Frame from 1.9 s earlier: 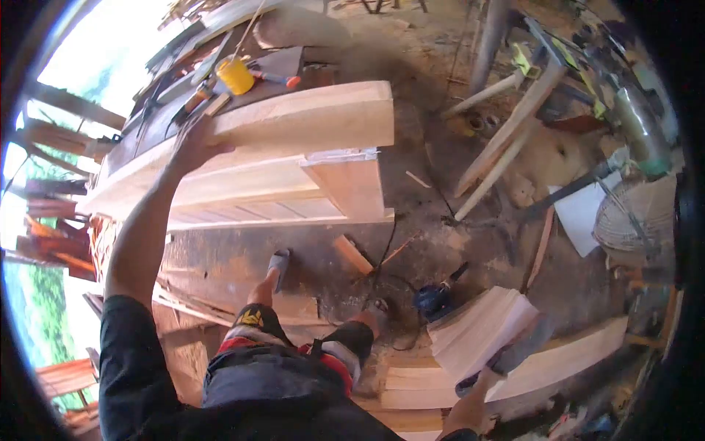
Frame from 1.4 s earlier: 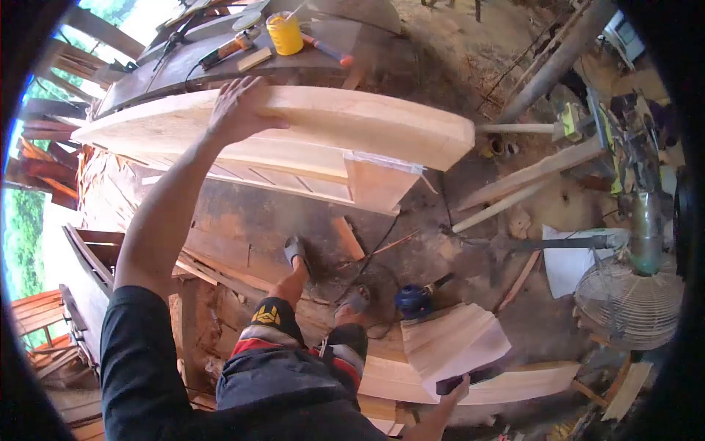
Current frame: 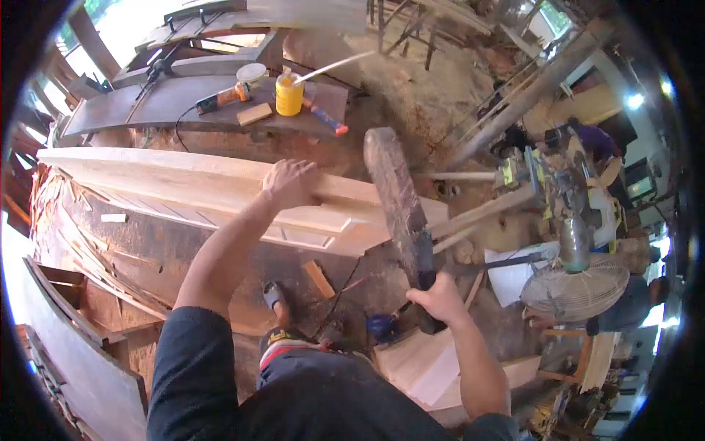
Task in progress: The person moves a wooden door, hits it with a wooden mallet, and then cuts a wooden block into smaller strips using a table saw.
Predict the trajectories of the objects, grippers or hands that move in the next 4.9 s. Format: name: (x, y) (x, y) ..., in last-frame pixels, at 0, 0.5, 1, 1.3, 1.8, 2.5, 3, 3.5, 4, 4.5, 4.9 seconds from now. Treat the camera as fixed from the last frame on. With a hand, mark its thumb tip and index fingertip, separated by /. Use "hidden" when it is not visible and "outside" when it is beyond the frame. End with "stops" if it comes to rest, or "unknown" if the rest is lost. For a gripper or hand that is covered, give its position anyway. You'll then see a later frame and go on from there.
light wooden panel door: (226, 198) (219, 197) (213, 196) (219, 197) (238, 200) (295, 204) (301, 202) (243, 195) (126, 184) (89, 184) (79, 170)
dark wooden club mallet: (404, 220) (637, 225) (552, 167) (615, 230) (469, 258) (454, 264) (439, 248) (523, 244) (345, 108) (170, 130) (116, 149)
left hand: (318, 197)/(314, 168) (315, 201)/(311, 173) (315, 202)/(313, 173) (314, 203)/(311, 172) (314, 205)/(311, 170) (319, 202)/(314, 171) (316, 203)/(311, 172) (316, 206)/(309, 176) (146, 150)/(147, 144) (123, 150)/(128, 139) (92, 147)/(95, 137)
right hand: (415, 291)/(420, 284) (643, 219)/(638, 187) (503, 297)/(513, 270) (591, 235)/(597, 204) (438, 323)/(441, 313) (446, 296)/(441, 300) (442, 283)/(437, 288) (499, 309)/(510, 291) (275, 217)/(293, 207) (196, 158)/(216, 151) (131, 147)/(141, 143)

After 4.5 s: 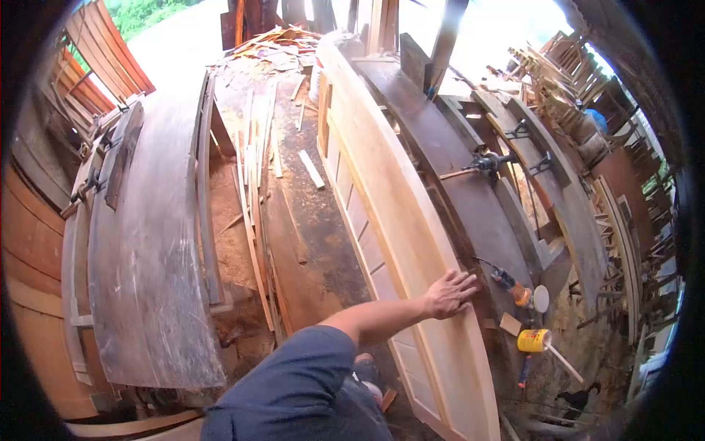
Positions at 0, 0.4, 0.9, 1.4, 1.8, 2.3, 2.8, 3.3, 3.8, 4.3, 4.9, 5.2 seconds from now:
light wooden panel door: (391, 226) (389, 184) (359, 134) (338, 105) (339, 84) (338, 63) (331, 60) (332, 64) (331, 61) (334, 69) (334, 66) (338, 83)
dark wooden club mallet: (523, 413) (491, 347) (442, 236) (386, 142) (374, 114) outside (332, 21) (325, 51) outside (318, 43) (342, 45) (339, 20)
left hand: (469, 294)/(473, 278) (434, 206)/(438, 192) (375, 94)/(374, 87) (353, 82)/(359, 78) (334, 47)/(337, 45) (335, 39)/(334, 48) (333, 46)/(334, 55) (334, 49)/(335, 59) (333, 46)/(334, 55) (334, 52)/(334, 61) (333, 46)/(331, 54) (333, 49)/(337, 50)
right hand: (508, 429)/(513, 429) (484, 323)/(486, 323) (404, 212)/(409, 216) (336, 162)/(340, 173) (334, 124)/(329, 133) outside (290, 27)/(296, 32) (289, 53)/(293, 58) outside (285, 44)/(288, 50) (307, 51)/(311, 57) (298, 33)/(301, 37)

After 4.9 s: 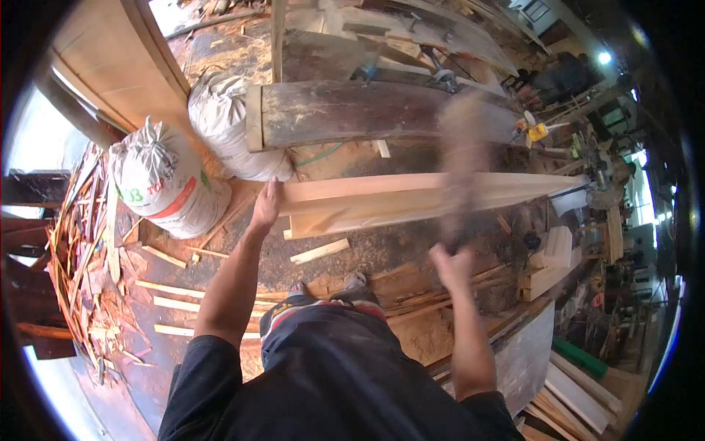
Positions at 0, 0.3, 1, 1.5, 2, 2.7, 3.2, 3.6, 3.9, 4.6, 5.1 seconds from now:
light wooden panel door: (424, 198) (464, 203) (519, 199) (548, 195) (555, 191) (567, 191) (570, 188) stops
dark wooden club mallet: (460, 176) (533, 177) (541, 189) (643, 215) (579, 179) (631, 197) (577, 203) (575, 212) (603, 201) (589, 183) (580, 232)
left hand: (272, 178)/(281, 187) (300, 181)/(292, 174) (447, 196)/(443, 180) (517, 189)/(514, 177) (535, 186)/(533, 177) (558, 187)/(557, 177) (561, 186)/(561, 176) (571, 186)/(571, 176) (570, 183)/(568, 174) (570, 181)/(567, 175) (565, 193)/(568, 187)
right hand: (447, 242)/(453, 236) (501, 254)/(503, 249) (529, 225)/(534, 220) (624, 221)/(630, 222) (574, 206)/(578, 204) (617, 195)/(625, 199) (575, 220)/(575, 221) (579, 234)/(578, 231) (603, 222)/(603, 218) (591, 210)/(593, 203) (580, 245)/(580, 247)

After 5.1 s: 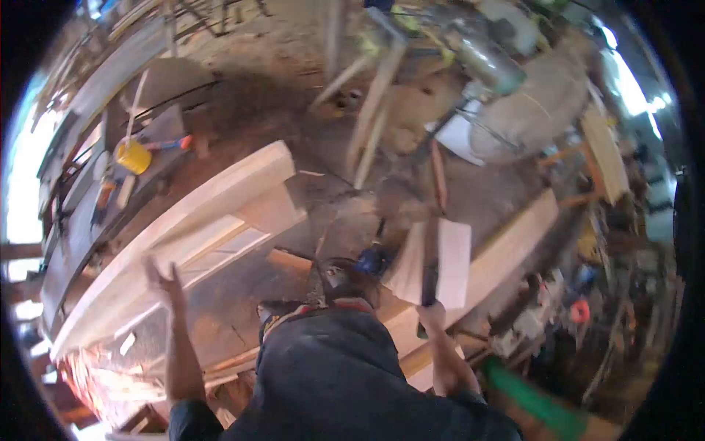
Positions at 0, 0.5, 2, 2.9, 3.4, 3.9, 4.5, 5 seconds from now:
light wooden panel door: (182, 243) (182, 243) (112, 310) (115, 324) (110, 326) (100, 327) (113, 328) (114, 328)
dark wooden club mallet: (427, 259) (453, 274) hidden hidden hidden hidden hidden hidden
black power cord of the grinder: (96, 244) (96, 244) (96, 244) (96, 244) (96, 244) (96, 244) (87, 260) (77, 234)
left hand: (171, 264)/(153, 255) (265, 344)/(260, 346) (164, 378)/(173, 379) (89, 352)/(97, 344) (85, 351)/(93, 344) (78, 349)/(85, 343) stops
right hand: (418, 304)/(425, 305) (441, 289)/(455, 291) (142, 258)/(137, 242) (105, 313)/(116, 310) (104, 312)/(112, 310) (91, 296)/(98, 292) (81, 245)/(82, 249) (61, 203)/(62, 208)

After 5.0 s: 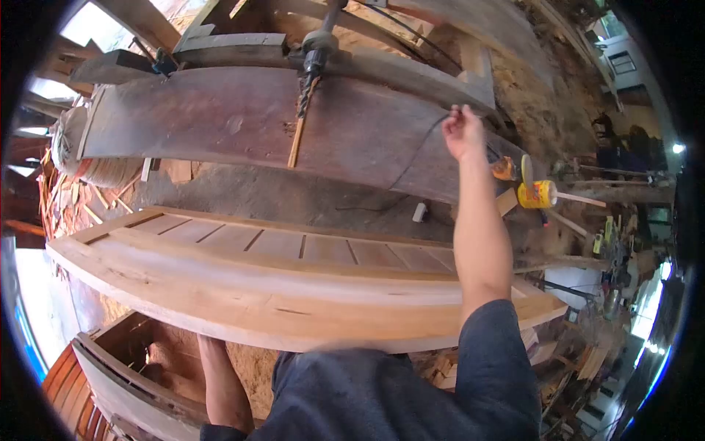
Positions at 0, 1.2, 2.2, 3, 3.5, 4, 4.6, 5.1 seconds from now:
light wooden panel door: (292, 281) (248, 211) (303, 196) (346, 221) (469, 259) (491, 232) (476, 229) (539, 222)
black power cord of the grinder: (416, 157) (415, 142) stops
left hand: (183, 297)/(200, 285) (167, 189)/(194, 190) (120, 158)/(124, 160) (148, 143)/(142, 135) (438, 232)/(443, 206) (461, 215)/(453, 186) (455, 226)/(427, 217) (543, 235)/(531, 229)
right hand: (462, 106)/(454, 108) (395, 223)/(411, 200) (362, 156)/(379, 163) (373, 200)/(416, 192) (375, 338)/(375, 339) (426, 334)/(422, 336) (566, 256)/(556, 256) (560, 237)/(552, 233)

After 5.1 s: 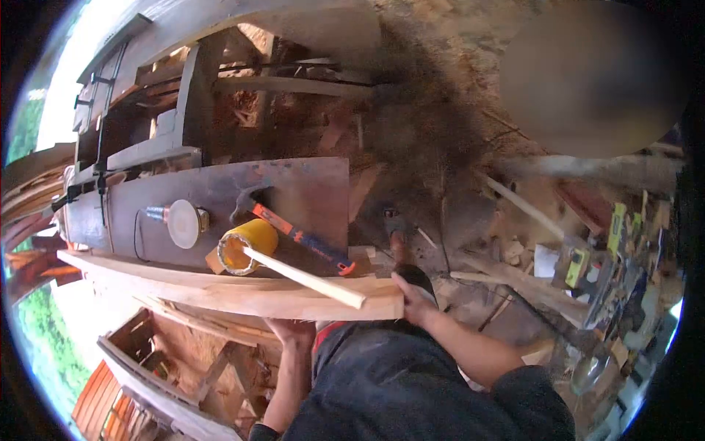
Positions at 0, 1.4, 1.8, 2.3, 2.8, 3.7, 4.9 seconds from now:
light wooden panel door: (220, 292) (155, 319) (152, 317) (145, 295) (105, 299) (91, 275) (108, 264)
left hand: (256, 305)/(279, 284) (259, 297)/(248, 294) (303, 373)/(304, 372) (255, 369)/(262, 363) (176, 354)/(180, 353) (107, 356)/(109, 357) (122, 364)/(120, 369)
right hand: (389, 290)/(386, 275) (298, 345)/(282, 328) (229, 324)/(202, 313) (200, 292)/(179, 272) (109, 286)/(96, 275) (80, 270)/(71, 262) (79, 268)/(71, 257)

